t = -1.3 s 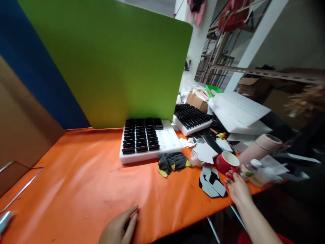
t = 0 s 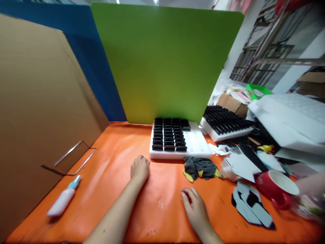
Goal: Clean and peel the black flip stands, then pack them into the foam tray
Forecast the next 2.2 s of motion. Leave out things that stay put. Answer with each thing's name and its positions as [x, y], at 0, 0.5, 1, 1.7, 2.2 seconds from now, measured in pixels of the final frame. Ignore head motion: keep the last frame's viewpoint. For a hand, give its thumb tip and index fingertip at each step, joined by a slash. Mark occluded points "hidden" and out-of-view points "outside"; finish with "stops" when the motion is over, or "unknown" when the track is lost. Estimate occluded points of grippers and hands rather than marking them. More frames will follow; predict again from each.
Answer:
left hand: [150, 161]/[148, 164] [148, 241]/[145, 232] [157, 234]/[163, 234] [150, 160]/[150, 166] outside

